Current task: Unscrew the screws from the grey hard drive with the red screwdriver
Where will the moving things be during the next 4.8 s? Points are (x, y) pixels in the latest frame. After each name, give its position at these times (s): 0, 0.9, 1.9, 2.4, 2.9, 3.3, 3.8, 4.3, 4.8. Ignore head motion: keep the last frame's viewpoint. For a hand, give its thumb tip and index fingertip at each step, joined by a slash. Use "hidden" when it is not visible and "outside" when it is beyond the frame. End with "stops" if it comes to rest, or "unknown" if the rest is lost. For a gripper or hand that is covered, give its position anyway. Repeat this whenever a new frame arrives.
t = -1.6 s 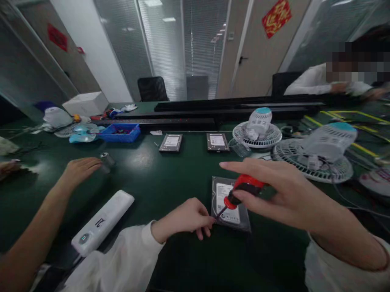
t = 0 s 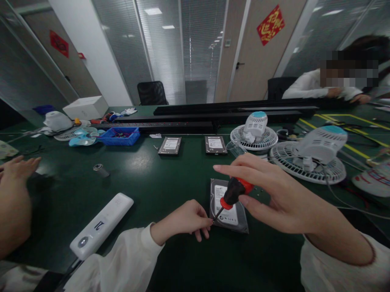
right hand: (236, 193)/(214, 171) (231, 189)/(215, 167) (229, 193)/(218, 174) (236, 187)/(219, 182) (229, 181)/(227, 164) (235, 191)/(223, 174) (237, 183)/(221, 161) (234, 183)/(220, 161) (241, 189)/(219, 165)

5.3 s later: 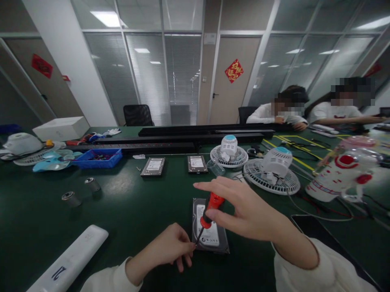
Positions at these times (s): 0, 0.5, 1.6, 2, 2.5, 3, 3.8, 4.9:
right hand: (206, 210)/(193, 187) (209, 205)/(196, 187) (208, 205)/(204, 189) (212, 209)/(202, 193) (210, 210)/(202, 188) (208, 206)/(204, 191) (210, 208)/(205, 191) (206, 203)/(198, 188)

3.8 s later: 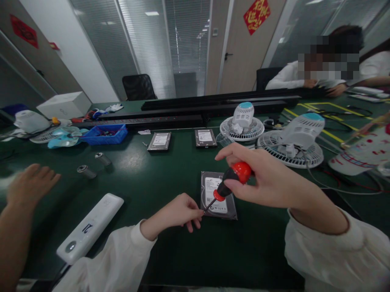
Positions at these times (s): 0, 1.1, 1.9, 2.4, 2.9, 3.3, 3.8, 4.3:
right hand: (223, 179)/(217, 162) (219, 174)/(209, 159) (217, 176)/(215, 156) (224, 177)/(218, 158) (227, 182)/(218, 157) (231, 183)/(221, 162) (230, 184)/(215, 169) (219, 181)/(219, 167)

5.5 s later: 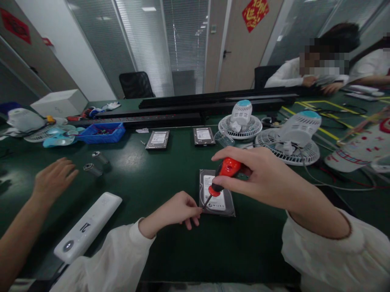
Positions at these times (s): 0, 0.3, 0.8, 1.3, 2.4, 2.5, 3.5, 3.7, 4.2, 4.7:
red and black screwdriver: (221, 178) (222, 180) (222, 180) (224, 181) (225, 182) (223, 181) (220, 178) (222, 179) (222, 179) (233, 169)
right hand: (214, 180)/(212, 163) (216, 182)/(208, 160) (215, 175)/(201, 141) (221, 177)/(204, 152) (214, 183)/(220, 165) (214, 182)/(222, 165) (224, 179)/(212, 161) (213, 177)/(215, 164) (223, 177)/(211, 158) (232, 159)/(235, 153)

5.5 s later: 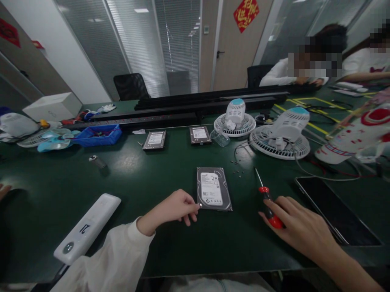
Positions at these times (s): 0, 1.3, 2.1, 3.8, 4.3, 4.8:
red and black screwdriver: (268, 204) (269, 205) (269, 206) (317, 130) (272, 146) (257, 166)
left hand: (205, 208)/(197, 216) (197, 203)/(196, 205) (209, 194)/(208, 193) (260, 274)/(253, 233) stops
right hand: (264, 210)/(265, 203) (265, 222)/(265, 201) (267, 221)/(264, 201) (355, 91)/(310, 81) (296, 124)/(290, 115) (273, 156)/(257, 147)

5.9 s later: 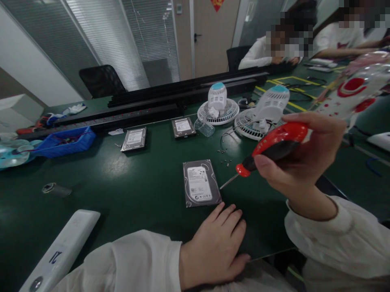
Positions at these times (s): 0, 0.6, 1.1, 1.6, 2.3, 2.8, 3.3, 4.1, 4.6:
red and black screwdriver: (261, 154) (249, 164) (244, 164) (223, 168) (227, 168) (228, 165) (228, 166) (231, 167) (227, 164)
right hand: (249, 155)/(272, 119) (237, 167)/(264, 126) (235, 169)/(245, 132) (220, 170)/(219, 156) (225, 168)/(205, 154) (225, 170)/(201, 146) (220, 165)/(204, 148) (230, 166)/(199, 152) (219, 165)/(207, 145)

